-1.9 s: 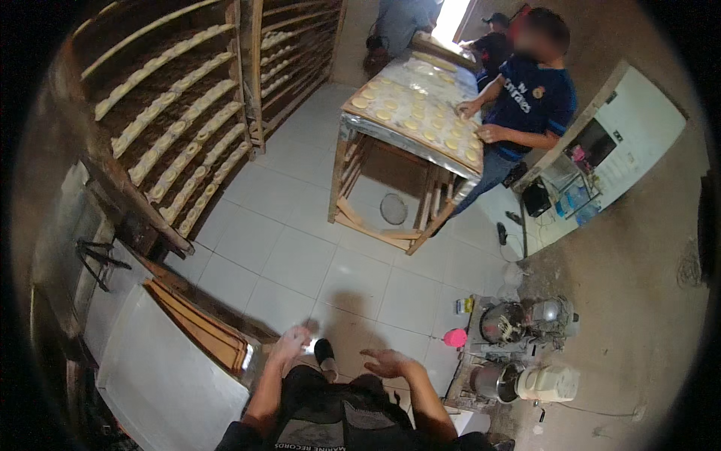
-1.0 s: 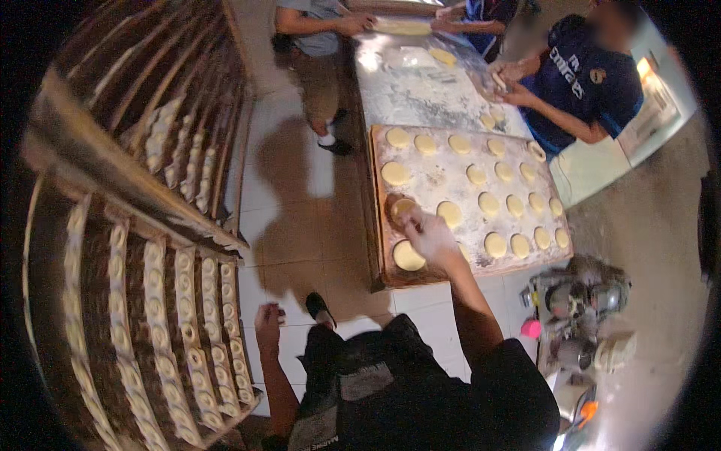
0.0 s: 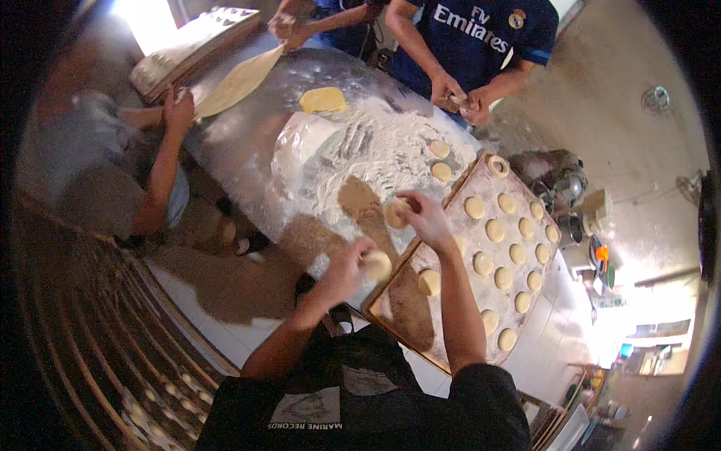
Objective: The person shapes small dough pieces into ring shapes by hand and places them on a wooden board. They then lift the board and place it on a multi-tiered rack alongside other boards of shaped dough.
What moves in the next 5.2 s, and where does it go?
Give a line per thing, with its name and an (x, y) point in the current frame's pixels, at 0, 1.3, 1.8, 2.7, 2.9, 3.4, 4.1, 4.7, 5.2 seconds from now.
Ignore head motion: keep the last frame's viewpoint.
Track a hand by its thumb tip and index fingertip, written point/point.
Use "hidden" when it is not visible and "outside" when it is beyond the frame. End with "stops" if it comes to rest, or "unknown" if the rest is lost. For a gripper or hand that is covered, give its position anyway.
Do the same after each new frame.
round dough piece: (376, 266) hidden (332, 193) stops
round dough piece: (397, 212) (340, 181) (361, 236) (451, 349) (446, 342) (434, 324) (405, 306) (403, 313) (403, 313)
round dough piece: (429, 282) (429, 282) (429, 282) (429, 282) (429, 282) (429, 282) (429, 282) (426, 271) (341, 167)
round dough piece: (464, 355) (464, 355) (464, 355) (464, 355) (464, 355) (464, 355) (464, 355) (461, 328) (372, 190)
left hand: (376, 264)/(371, 252) (334, 192)/(337, 173) (356, 221)/(364, 221) (449, 321)/(444, 312) (444, 319)/(434, 313) (437, 301)/(427, 297) (399, 306)/(401, 273) (427, 272)/(427, 260) (341, 163)/(342, 150)
right hand: (398, 211)/(399, 194) (342, 187)/(359, 173) (367, 231)/(391, 214) (456, 338)/(467, 312) (454, 334)/(470, 308) (450, 311)/(445, 291) (415, 312)/(444, 298) (459, 322)/(473, 321) (376, 195)/(386, 189)

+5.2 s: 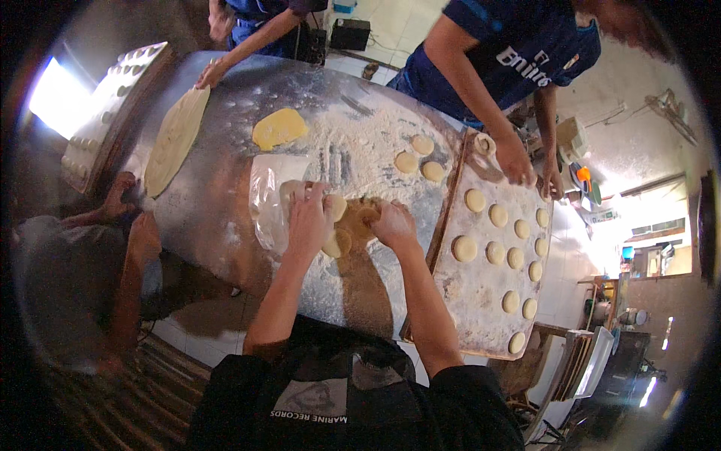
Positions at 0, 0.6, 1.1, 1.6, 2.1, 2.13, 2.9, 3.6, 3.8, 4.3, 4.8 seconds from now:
round dough piece: (370, 214) (388, 243) (408, 287) (475, 324) (504, 329) (504, 326) (481, 308) (449, 276) (454, 284) stops
left hand: (330, 201)/(327, 187) (386, 252)/(381, 234) (401, 278)/(397, 259) (462, 297)/(458, 289) (491, 304)/(485, 299) (493, 305)/(487, 300) (473, 271)/(457, 265) (432, 278)/(429, 242) (374, 251)/(363, 230) (322, 244)/(319, 231) (334, 207)/(342, 208)
right hand: (375, 217)/(382, 206) (389, 237)/(405, 217) (430, 280)/(428, 255) (493, 308)/(478, 285) (532, 316)/(517, 291) (528, 316)/(512, 292) (514, 281)/(493, 264) (452, 270)/(472, 247) (377, 232)/(384, 226) (355, 221)/(355, 198) (352, 229)/(350, 212)

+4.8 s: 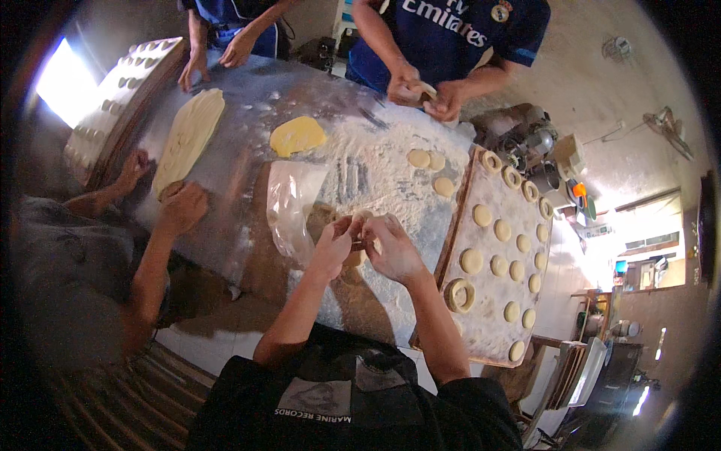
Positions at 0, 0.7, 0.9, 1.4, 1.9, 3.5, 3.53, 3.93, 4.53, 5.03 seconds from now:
round dough piece: (357, 230) (372, 250) (378, 246) (420, 282) hidden (481, 339) stops
round dough piece: (511, 312) (511, 312) (511, 312) (511, 312) (511, 312) (511, 312) (511, 312) (511, 312) (471, 287) (347, 249)
round dough piece: (517, 352) (517, 352) (517, 352) (517, 352) (517, 352) (517, 352) (517, 352) (517, 349) (511, 323) (378, 233)
left hand: (353, 218)/(360, 219) (372, 257)/(370, 242) (364, 244)/(368, 223) (405, 270)/(406, 263) (477, 296)/(471, 293) (467, 330)/(472, 300) (468, 330)/(472, 301) (497, 318)/(496, 296) (474, 295)/(471, 278) (366, 268)/(361, 254)
right hand: (370, 241)/(369, 224) (378, 240)/(388, 222) (380, 258)/(385, 227) (419, 276)/(425, 254) (494, 318)/(494, 287) (473, 336)/(498, 314) (473, 336)/(498, 314) (510, 346)/(523, 340) (506, 320)/(513, 313) (392, 230)/(398, 215)

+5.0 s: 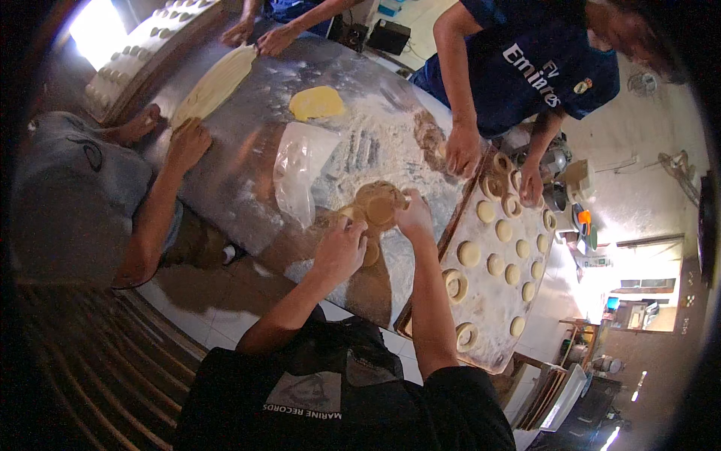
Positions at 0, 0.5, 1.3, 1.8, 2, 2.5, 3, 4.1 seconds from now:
round dough piece: (381, 209) (385, 196) (383, 223) (421, 250) (452, 280) hidden hidden (481, 296)
left hand: (363, 239)/(360, 225) (376, 204)/(372, 197) (378, 216)/(377, 192) (418, 230)/(418, 227) (443, 252)/(441, 255) (503, 297)/(502, 292) (515, 306)/(510, 300) (463, 294)/(474, 262)
right hand: (395, 208)/(403, 195) (385, 206)/(399, 192) (412, 231)/(410, 196) (428, 240)/(435, 213) (458, 269)/(466, 246) (523, 314)/(515, 298) (530, 320)/(525, 297) (475, 290)/(504, 272)

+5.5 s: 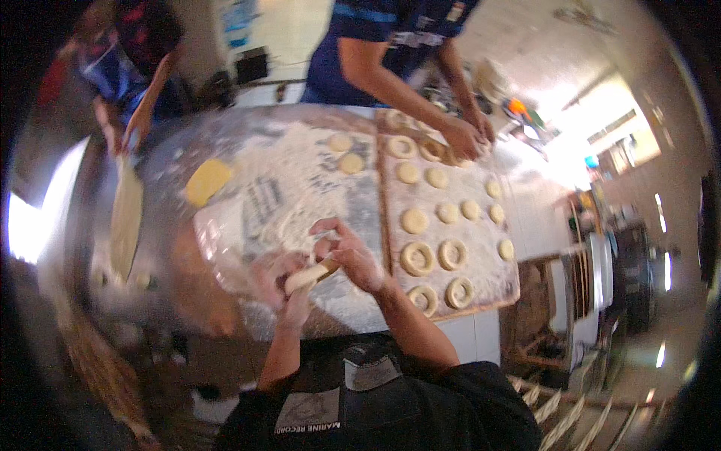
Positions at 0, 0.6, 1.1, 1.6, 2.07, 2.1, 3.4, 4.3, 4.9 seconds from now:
round dough piece: (310, 275) (398, 268) (470, 282) (516, 290) (486, 284) stops
round dough piece: (506, 249) (506, 249) (506, 249) (506, 249) (506, 249) (506, 249) (314, 214) (305, 240) (310, 255)
round dough piece: (447, 212) (447, 212) (447, 212) (447, 212) (447, 212) (447, 212) (278, 231) stops
left hand: (300, 267)/(295, 255) (376, 249)/(378, 249) (484, 262)/(474, 264) (497, 258)/(487, 261) (474, 278)/(468, 251) (473, 279)/(468, 251) (278, 226)/(271, 216) (311, 249)/(302, 236) (291, 245)/(297, 238)
right hand: (331, 255)/(314, 235) (401, 262)/(400, 225) (521, 272)/(494, 251) (534, 267)/(517, 257) (480, 283)/(502, 257) (480, 283)/(503, 257) (316, 208)/(316, 197) (316, 230)/(319, 197) (325, 241)/(322, 222)

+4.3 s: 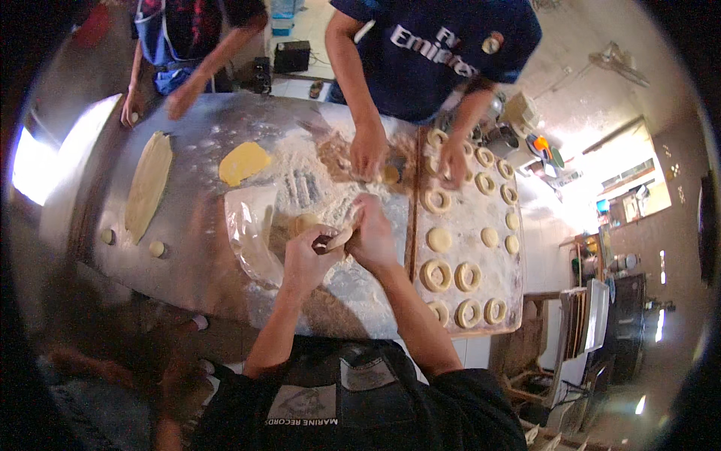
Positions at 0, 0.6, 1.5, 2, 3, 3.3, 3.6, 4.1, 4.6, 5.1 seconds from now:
round dough piece: (316, 258) (316, 258) (316, 258) (316, 258) (316, 258) (316, 258) (312, 260) (326, 256) (310, 266) (348, 259)
round dough piece: (337, 239) (342, 254) hidden hidden (517, 311) stops
left hand: (340, 249)/(332, 235) (323, 242)/(328, 236) (497, 285)/(489, 286) (531, 302)/(522, 298) (449, 282)/(440, 268) (312, 292)/(296, 282) (310, 275)/(300, 268) (329, 264)/(319, 250) (307, 260)/(302, 248) (332, 242)/(338, 243)
right hand: (346, 231)/(355, 201) (357, 244)/(356, 225) (508, 295)/(510, 279) (539, 302)/(532, 292) (485, 287)/(483, 275) (351, 271)/(355, 263) (319, 262)/(324, 247) (329, 239)/(337, 207) (323, 242)/(317, 220) (360, 250)/(352, 231)

